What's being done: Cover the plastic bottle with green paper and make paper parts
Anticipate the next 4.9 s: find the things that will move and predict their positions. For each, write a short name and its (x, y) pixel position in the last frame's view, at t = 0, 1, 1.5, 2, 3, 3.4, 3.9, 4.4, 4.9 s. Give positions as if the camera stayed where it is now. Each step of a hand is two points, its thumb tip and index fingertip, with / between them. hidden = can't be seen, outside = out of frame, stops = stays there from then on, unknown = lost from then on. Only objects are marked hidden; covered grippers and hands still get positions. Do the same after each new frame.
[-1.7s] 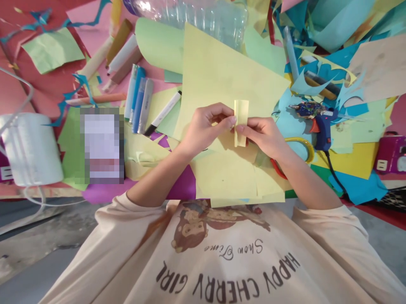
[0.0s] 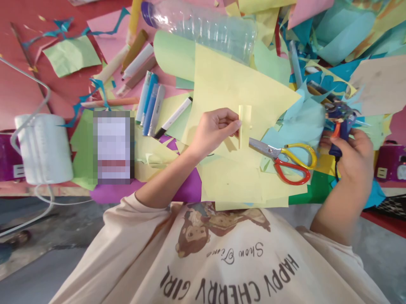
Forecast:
folded yellow paper strip: (244, 127) (240, 124) (239, 125) (240, 125) (237, 121) (235, 119) (234, 117) (232, 115) (229, 113)
blue hot glue gun: (340, 122) (295, 108) (291, 114) (289, 114) (285, 117) (284, 118) (282, 119) (280, 119) (279, 120)
left hand: (239, 123)/(238, 126) (235, 120)/(232, 123) (235, 122)/(233, 124) (236, 122)/(233, 125) (230, 119)/(231, 121) (229, 117)/(230, 119) (228, 115)/(228, 118) (231, 112)/(226, 116) (229, 109)/(224, 113)
right hand: (328, 139)/(342, 131) (286, 124)/(281, 125) (274, 128)/(279, 129) (274, 129)/(279, 129) (269, 132)/(274, 133) (270, 132)/(274, 134) (270, 134)/(273, 135) (269, 135)/(271, 137) (268, 135)/(271, 139)

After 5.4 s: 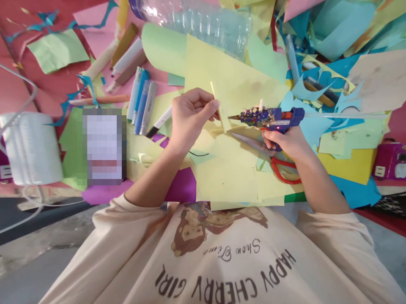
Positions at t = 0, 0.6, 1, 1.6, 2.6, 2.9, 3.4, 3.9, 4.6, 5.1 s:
folded yellow paper strip: (219, 107) (214, 104) (212, 101) (207, 97) (223, 108) (232, 114) (241, 118) (242, 124) (240, 125) (240, 127)
blue hot glue gun: (273, 119) (271, 120) (271, 121) (269, 122) (329, 128) stops
left hand: (222, 101)/(215, 107) (219, 95)/(209, 104) (215, 96)/(207, 101) (208, 90)/(203, 97) (225, 103)/(218, 110) (233, 110)/(225, 115) (240, 121)/(232, 120) (239, 127)/(231, 125) (239, 132)/(234, 111) (239, 132)/(237, 112)
right hand: (264, 135)/(266, 139) (263, 136)/(268, 142) (263, 136)/(267, 141) (260, 136)/(264, 140) (349, 122)/(342, 133) (240, 141)/(244, 119) (246, 125)/(252, 127) (247, 127)/(250, 128) (245, 126)/(248, 131) (245, 127)/(246, 131)

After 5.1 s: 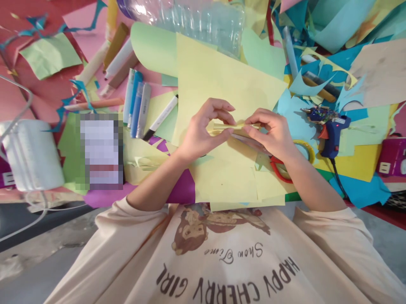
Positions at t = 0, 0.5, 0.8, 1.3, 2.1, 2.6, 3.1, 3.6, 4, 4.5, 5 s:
left hand: (236, 132)/(232, 112) (236, 131)/(231, 108) (236, 131)/(234, 114) (235, 128)/(235, 123) (238, 134)/(243, 126) (235, 129)/(237, 125) (236, 130)/(238, 123) (233, 129)/(227, 89) (234, 134)/(230, 90) (235, 135)/(230, 91) (231, 128)/(220, 85)
right hand: (241, 127)/(244, 131) (240, 128)/(244, 129) (244, 127)/(246, 128) (246, 125)/(249, 127) (243, 131)/(245, 130) (246, 132)/(242, 122) (247, 129)/(243, 126) (245, 128)/(244, 122) (246, 130)/(243, 126) (246, 132)/(248, 130) (249, 127)/(252, 125)

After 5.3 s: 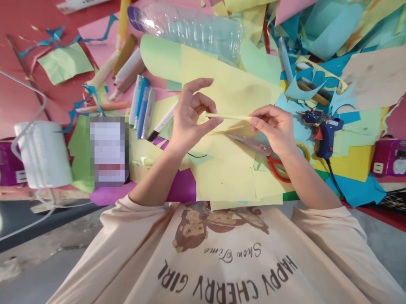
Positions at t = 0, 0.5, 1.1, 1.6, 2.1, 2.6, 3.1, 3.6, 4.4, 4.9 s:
folded yellow paper strip: (230, 117) (218, 106) (220, 122) hidden hidden hidden hidden hidden hidden hidden
red and yellow scissors: (271, 155) (272, 158) (278, 155) (295, 146) (297, 153) stops
large yellow paper sheet: (225, 91) (225, 91) (225, 99) (223, 147) (224, 151) (222, 168) stops
rounded light green paper piece: (167, 114) (167, 114) (167, 114) (167, 114) (167, 114) (171, 112) (155, 107) (180, 128) (235, 172) (231, 137)
white marker with black cap: (162, 122) (162, 122) (162, 122) (162, 122) (162, 122) (157, 98) (153, 104) (149, 110) stops
left hand: (223, 118)/(210, 84) (213, 115)/(205, 84) (208, 136)/(210, 115) (211, 169)/(213, 149) (211, 163)/(213, 149) (178, 127)/(170, 108) (158, 129)/(145, 95) unknown
right hand: (249, 120)/(250, 120) (248, 140)/(252, 131) (270, 154)/(266, 148) (286, 144)/(287, 139) (251, 164)/(243, 158) (252, 168)/(242, 163) (254, 168)/(247, 162) (245, 167)/(239, 159) (249, 159)/(250, 160) (318, 137)/(327, 127)

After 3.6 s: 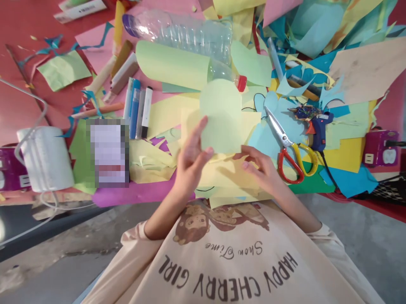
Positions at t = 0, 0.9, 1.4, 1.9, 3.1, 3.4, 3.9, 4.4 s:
blue hot glue gun: (315, 122) (315, 122) (314, 120) (334, 115) (269, 115) (265, 121) stops
rounded light green paper piece: (179, 128) (230, 164) (225, 132) (227, 129) (229, 134) stops
right hand: (240, 162)/(235, 155) (243, 155)/(245, 156) (309, 131)/(317, 121) (321, 134)/(335, 127) (257, 128)/(256, 136) (253, 131)/(254, 141) (250, 132)/(253, 143) (251, 131)/(257, 141)

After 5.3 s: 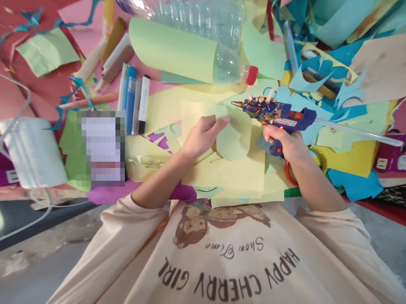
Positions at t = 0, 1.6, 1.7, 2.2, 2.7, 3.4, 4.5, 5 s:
blue hot glue gun: (279, 117) (296, 109) (296, 109) (293, 110) (286, 113) (282, 115) (284, 114) (289, 110)
rounded light green paper piece: (233, 133) (228, 125) (228, 126) (229, 127) (231, 128) (233, 131) (229, 128) (218, 118)
left hand: (227, 117)/(215, 131) (218, 107)/(218, 125) (219, 107)/(217, 125) (221, 110)/(220, 126) unknown
right hand: (264, 127)/(270, 140) (281, 119)/(283, 136) (282, 119)/(283, 136) (278, 121)/(280, 137) (271, 124)/(276, 140) (267, 127)/(274, 141) (269, 125)/(273, 140) (274, 120)/(275, 134)

